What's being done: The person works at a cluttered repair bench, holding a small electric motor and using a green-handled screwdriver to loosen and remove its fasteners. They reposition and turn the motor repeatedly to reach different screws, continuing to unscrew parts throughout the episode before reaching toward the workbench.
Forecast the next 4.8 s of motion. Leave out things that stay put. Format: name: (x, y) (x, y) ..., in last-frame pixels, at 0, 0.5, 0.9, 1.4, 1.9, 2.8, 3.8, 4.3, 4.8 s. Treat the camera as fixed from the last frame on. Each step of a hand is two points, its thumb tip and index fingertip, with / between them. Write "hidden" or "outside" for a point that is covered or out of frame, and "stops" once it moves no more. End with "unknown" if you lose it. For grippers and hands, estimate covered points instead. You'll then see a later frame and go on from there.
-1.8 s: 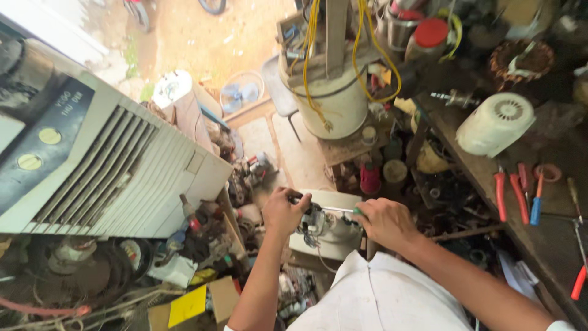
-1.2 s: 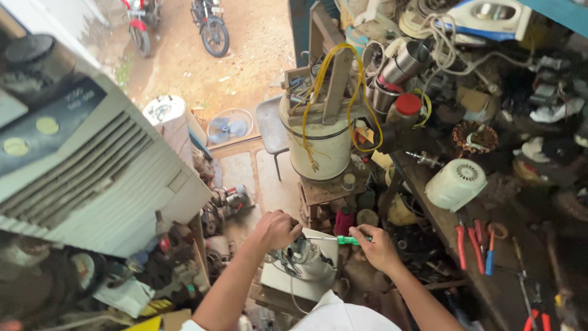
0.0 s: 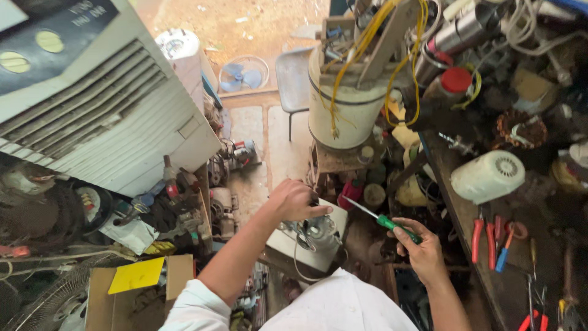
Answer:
green-handled screwdriver: (382, 220) (353, 257) (330, 276) (323, 275) (323, 267) (331, 248) (323, 240) (317, 234) (318, 233)
table fan's exposed metal motor: (303, 224) (275, 261) (275, 270) (273, 267) (273, 261) (282, 246) (282, 242) (280, 236) (279, 236)
left hand: (328, 213)/(305, 207) (279, 240)/(279, 233) (268, 251)/(281, 236) (266, 249)/(277, 233) (268, 243)/(277, 232) (284, 227)/(283, 226) (283, 223)/(290, 222) (282, 218)/(289, 218) (281, 217)/(288, 218)
right hand: (396, 230)/(393, 222) (369, 279)/(371, 263) (347, 297)/(349, 280) (338, 296)/(340, 278) (335, 291)/(332, 272) (337, 258)/(340, 246) (324, 248)/(329, 239) (322, 245)/(325, 234) (319, 242)/(327, 233)

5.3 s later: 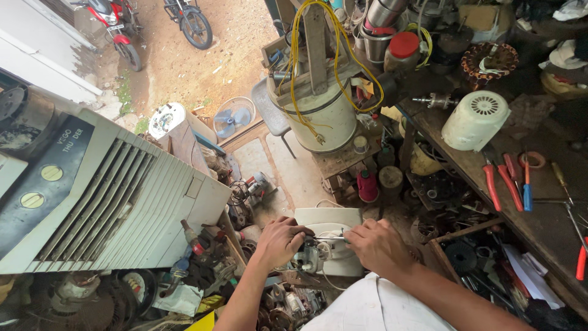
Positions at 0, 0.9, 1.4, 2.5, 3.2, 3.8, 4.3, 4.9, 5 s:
green-handled screwdriver: (340, 238) (300, 219) (298, 220) (298, 220) (309, 217) (351, 222) (353, 210) (530, 212) (541, 228)
table fan's exposed metal motor: (307, 253) (266, 233) (265, 235) (271, 234) (278, 229) (307, 230) (309, 223) (301, 221) (300, 220)
left hand: (301, 236)/(310, 234) (265, 211)/(276, 211) (261, 213)/(273, 213) (266, 211)/(277, 211) (274, 206)/(284, 207) (306, 209)/(310, 206) (311, 203)/(317, 201) (310, 206)/(314, 211) (309, 209)/(313, 215)
right hand: (349, 246)/(349, 235) (310, 227)/(318, 218) (312, 223)/(312, 216) (312, 222)/(314, 222) (318, 224)/(321, 214) (352, 230)/(351, 217) (357, 217)/(356, 207) (524, 214)/(535, 206) (535, 228)/(545, 219)

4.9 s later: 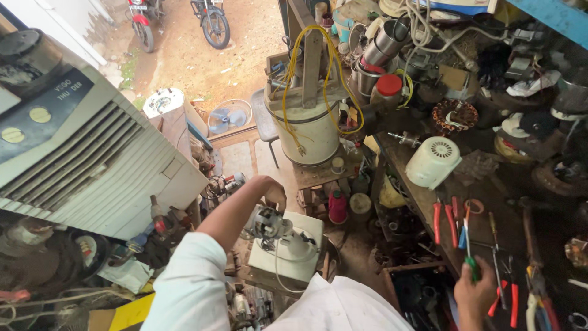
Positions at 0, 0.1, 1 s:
green-handled screwdriver: (469, 257) (477, 274) (485, 272)
left hand: (278, 212)/(281, 217) (277, 214)/(279, 221) (281, 200)/(282, 194)
right hand: (464, 258)/(475, 253) (472, 273)/(482, 267) (483, 270)/(491, 263)

